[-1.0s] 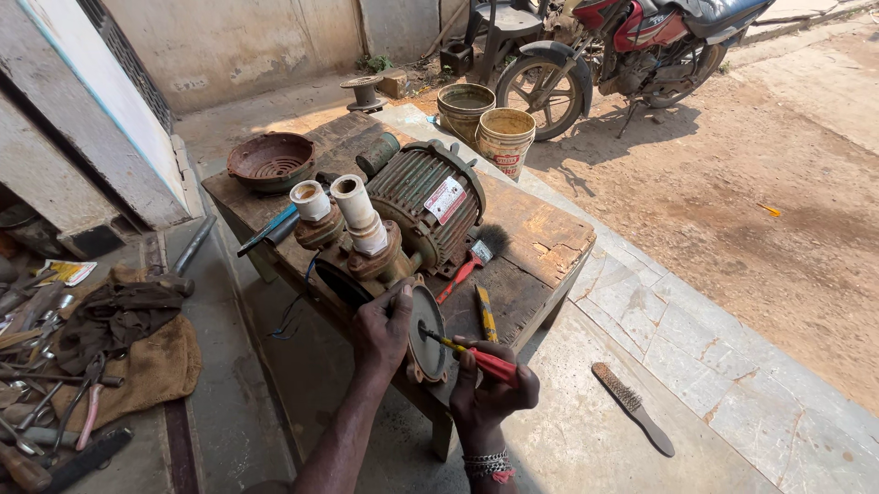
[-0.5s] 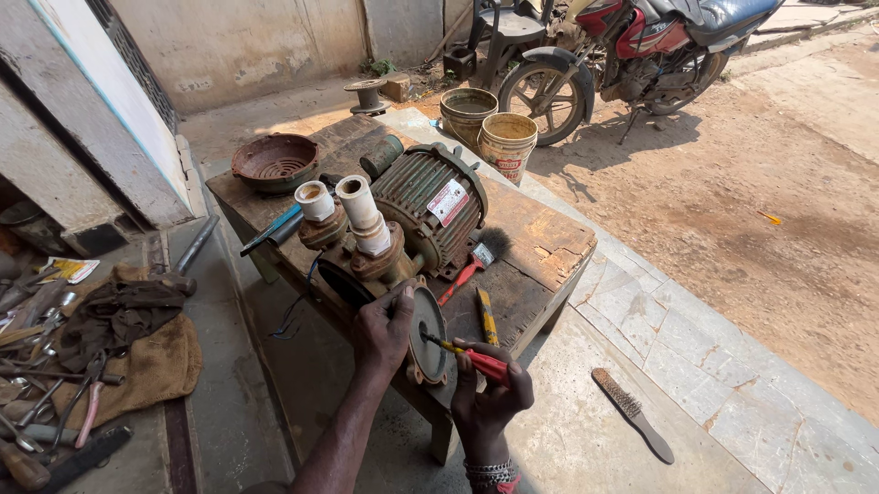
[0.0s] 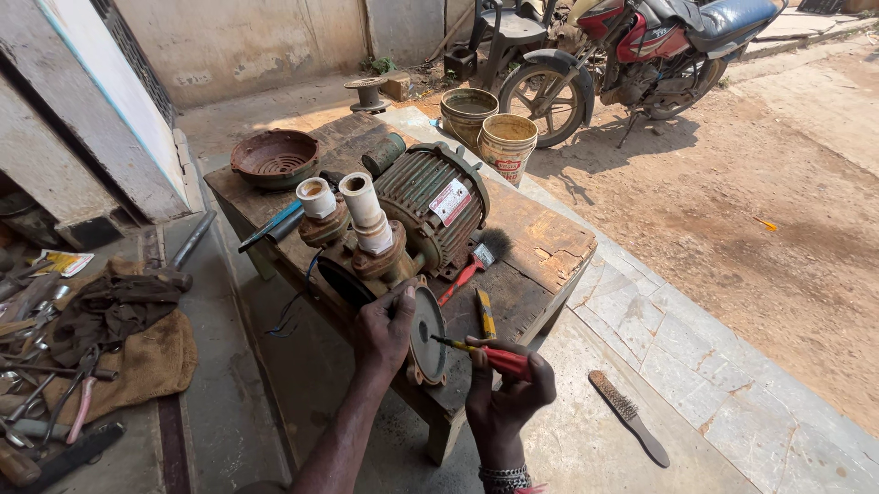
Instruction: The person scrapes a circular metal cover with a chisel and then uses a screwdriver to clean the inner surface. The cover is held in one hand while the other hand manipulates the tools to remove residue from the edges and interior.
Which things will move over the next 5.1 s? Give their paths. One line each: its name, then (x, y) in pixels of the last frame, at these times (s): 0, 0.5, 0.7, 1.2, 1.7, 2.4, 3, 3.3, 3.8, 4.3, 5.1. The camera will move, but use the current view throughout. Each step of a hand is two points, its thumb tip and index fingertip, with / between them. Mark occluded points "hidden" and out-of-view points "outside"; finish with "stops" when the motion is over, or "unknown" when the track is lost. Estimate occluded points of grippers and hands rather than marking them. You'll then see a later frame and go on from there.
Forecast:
round metal pump cover: (427, 335) (428, 335) (427, 332) (425, 329) (424, 341) (410, 345) (428, 353) (426, 354) (435, 355) stops
red-handled screwdriver: (485, 354) (466, 339) (470, 337) (565, 326) (639, 315) (547, 321) (573, 312) (538, 305) (446, 316) (427, 315) (427, 320)
left hand: (412, 290)/(411, 280) (413, 291)/(414, 279) (415, 291)/(415, 279) (410, 291)/(411, 280) (405, 293)/(407, 280) (355, 321)/(370, 330) (370, 331)/(384, 338) (370, 342)/(383, 343) (384, 339)/(393, 348) (399, 361)/(384, 348) (393, 349)/(396, 336)
right hand: (481, 355)/(529, 354) (482, 348)/(526, 344) (480, 351)/(529, 348) (503, 348)/(560, 350) (484, 361)/(532, 364) (503, 348)/(562, 335) (513, 360)/(569, 363) (509, 347)/(567, 341) (497, 329)/(548, 303) (503, 325)/(548, 298) (509, 331)/(560, 315)

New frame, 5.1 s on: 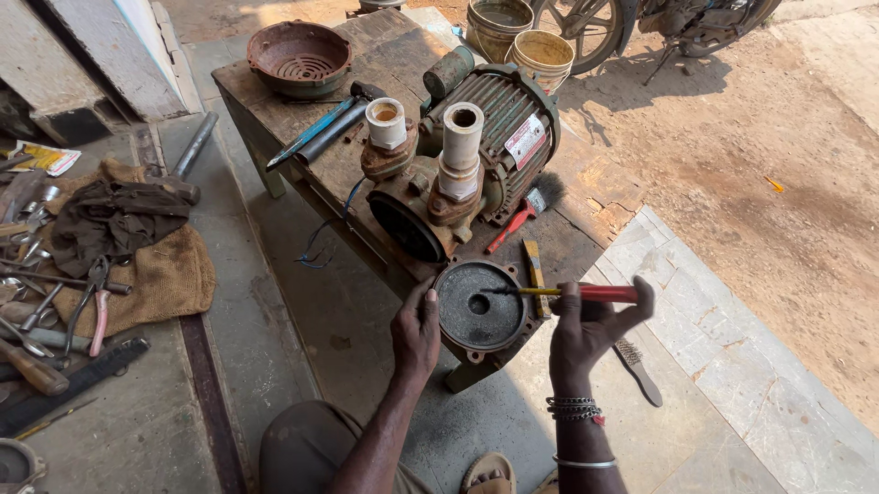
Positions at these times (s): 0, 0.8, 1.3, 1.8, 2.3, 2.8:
round metal pump cover: (479, 306) (482, 312) (479, 304) (479, 304) (481, 303) (488, 361)
red-handled screwdriver: (563, 292) (510, 287) (452, 334) (158, 447) outside outside
yellow flat chisel: (536, 277) (536, 277) (536, 277) (539, 266) (535, 258) (535, 258)
left hand: (436, 292)/(435, 277) (433, 286)/(440, 272) (457, 389)/(443, 336) (195, 450)/(171, 442) (470, 311)/(432, 287) (468, 367)/(462, 354)
right hand: (573, 288)/(632, 277) (534, 277)/(580, 258) (465, 358)/(495, 292) (539, 282)/(548, 279) (511, 288)/(525, 276) (526, 349)/(529, 335)

